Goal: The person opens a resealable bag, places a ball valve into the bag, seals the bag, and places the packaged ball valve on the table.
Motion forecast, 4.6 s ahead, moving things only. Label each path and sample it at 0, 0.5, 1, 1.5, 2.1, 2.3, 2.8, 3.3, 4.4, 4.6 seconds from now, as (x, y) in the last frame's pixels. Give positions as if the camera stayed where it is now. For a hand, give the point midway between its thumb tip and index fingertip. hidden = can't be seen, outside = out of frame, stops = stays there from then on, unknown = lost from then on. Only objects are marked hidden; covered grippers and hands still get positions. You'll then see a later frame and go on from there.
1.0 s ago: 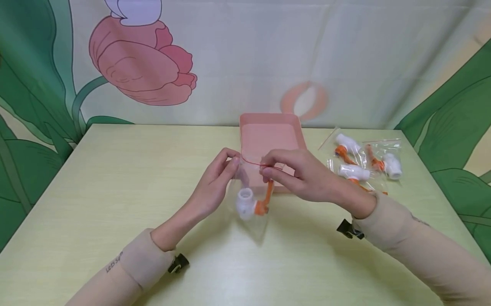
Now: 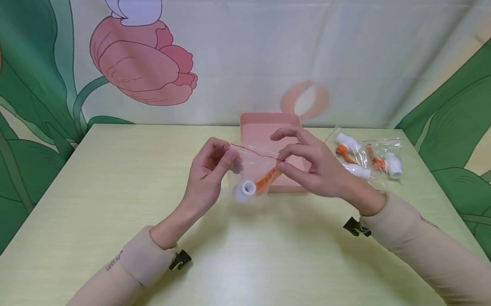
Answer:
clear resealable bag with white and orange ball valve: (254, 178) (258, 177) (258, 175) (258, 176) (263, 181) (263, 182) (265, 181) (262, 181) (268, 180) (266, 180)
left hand: (230, 154) (231, 151) (233, 150) (240, 151) (249, 157) stops
right hand: (269, 165) (269, 156) (271, 156) (268, 151) (260, 161) (260, 162) (260, 163) (264, 161) stops

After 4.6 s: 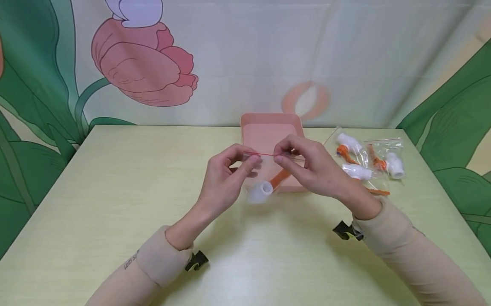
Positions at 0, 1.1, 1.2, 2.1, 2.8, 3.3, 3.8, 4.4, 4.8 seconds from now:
clear resealable bag with white and orange ball valve: (267, 180) (263, 171) (263, 171) (269, 170) (266, 172) (263, 174) (267, 177) stops
left hand: (253, 158) (240, 148) (240, 147) (242, 147) (247, 151) (246, 149) (253, 156) stops
right hand: (268, 159) (278, 154) (278, 154) (281, 148) (279, 149) (273, 153) (274, 154) (266, 160) (268, 160)

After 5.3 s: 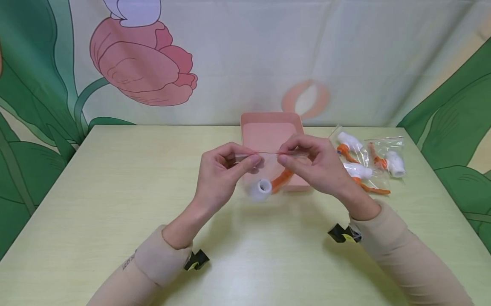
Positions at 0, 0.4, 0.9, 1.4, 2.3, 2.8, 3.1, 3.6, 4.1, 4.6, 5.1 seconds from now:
left hand: (252, 157) (258, 162) (257, 162) (252, 160) (247, 155) (246, 154) (245, 153) (246, 154) (257, 161) (258, 161) (262, 163)

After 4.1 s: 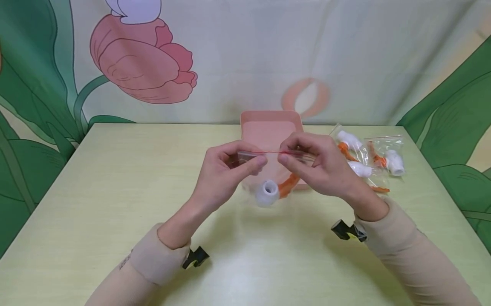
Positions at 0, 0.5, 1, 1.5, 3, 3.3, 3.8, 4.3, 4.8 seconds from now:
clear resealable bag with white and orange ball valve: (271, 182) (268, 182) (271, 184) (266, 181) (271, 182) (266, 177) (264, 173) stops
left hand: (257, 158) (258, 159) (263, 160) (259, 159) (255, 165) (254, 159) (250, 151) (247, 146) (249, 147)
right hand: (272, 159) (269, 161) (268, 164) (271, 162) (277, 161) (279, 148) (274, 158) (261, 168) (255, 169)

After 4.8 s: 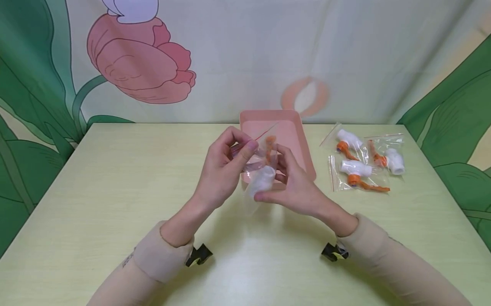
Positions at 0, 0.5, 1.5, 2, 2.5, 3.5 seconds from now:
clear resealable bag with white and orange ball valve: (262, 171) (263, 170) (288, 182) (313, 194) (338, 217) (352, 205)
left hand: (248, 147) (247, 148) (254, 169) (254, 183) (250, 189) (250, 198)
right hand: (254, 169) (256, 171) (283, 180) (304, 190) (330, 206) (340, 198)

